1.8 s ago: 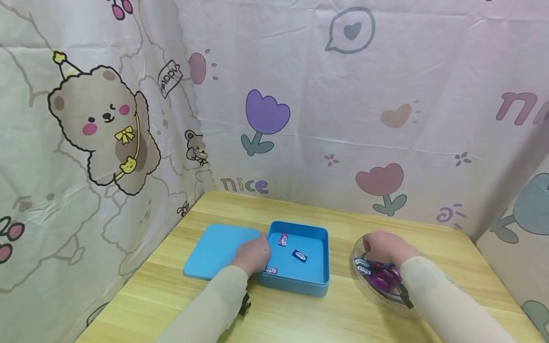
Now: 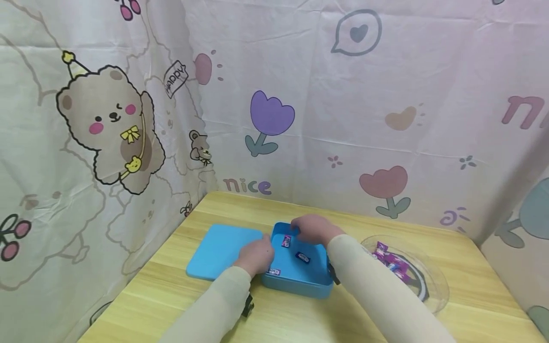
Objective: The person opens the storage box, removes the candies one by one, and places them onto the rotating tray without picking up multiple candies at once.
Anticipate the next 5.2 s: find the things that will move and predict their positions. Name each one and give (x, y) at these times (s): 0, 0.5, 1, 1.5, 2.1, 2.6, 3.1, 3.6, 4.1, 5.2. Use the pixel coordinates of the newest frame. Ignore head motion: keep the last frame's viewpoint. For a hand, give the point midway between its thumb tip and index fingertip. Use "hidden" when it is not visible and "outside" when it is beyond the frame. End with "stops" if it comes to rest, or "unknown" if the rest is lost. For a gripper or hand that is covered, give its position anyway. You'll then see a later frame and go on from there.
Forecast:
pink wrapped candy: (287, 241) (282, 240) hidden hidden (315, 234) (378, 244) (410, 265) (410, 264) hidden (411, 271)
right hand: (288, 235) (276, 245) (278, 250) (281, 252) (311, 243) (376, 254) (413, 273) (408, 271) (359, 259) (293, 264)

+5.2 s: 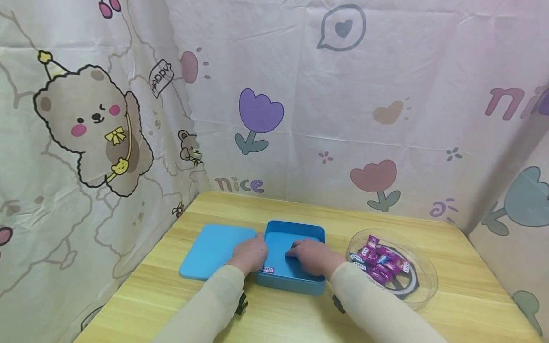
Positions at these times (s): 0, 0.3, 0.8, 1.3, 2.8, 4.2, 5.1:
right hand: (286, 261) (288, 262) (288, 263) (296, 252) (396, 276) (288, 264) (258, 268)

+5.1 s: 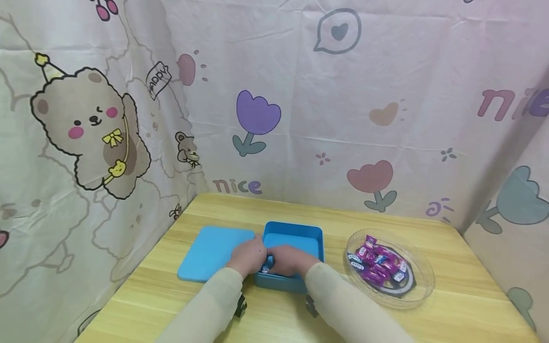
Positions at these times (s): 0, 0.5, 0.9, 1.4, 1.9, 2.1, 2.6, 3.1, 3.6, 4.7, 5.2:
pink wrapped candy: (265, 270) (266, 266) (272, 259) (295, 246) (351, 238) (373, 240) (397, 247) (394, 250) hidden hidden hidden
right hand: (257, 269) (263, 272) (265, 269) (289, 251) (346, 242) (370, 244) (396, 250) (393, 252) (374, 245) (280, 267) (273, 272)

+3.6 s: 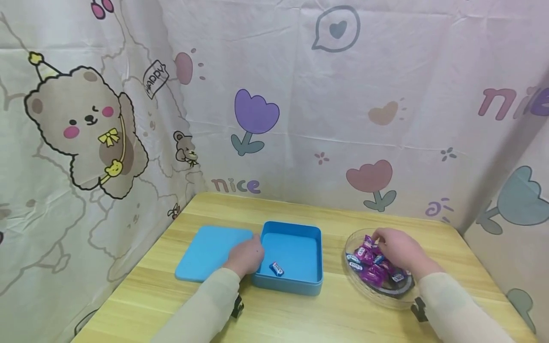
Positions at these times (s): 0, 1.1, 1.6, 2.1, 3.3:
light blue wrapped candy: (276, 269) (276, 269) (279, 268) (286, 263) (392, 270)
right hand: (373, 246) (278, 268) (270, 272) (280, 269) (386, 281)

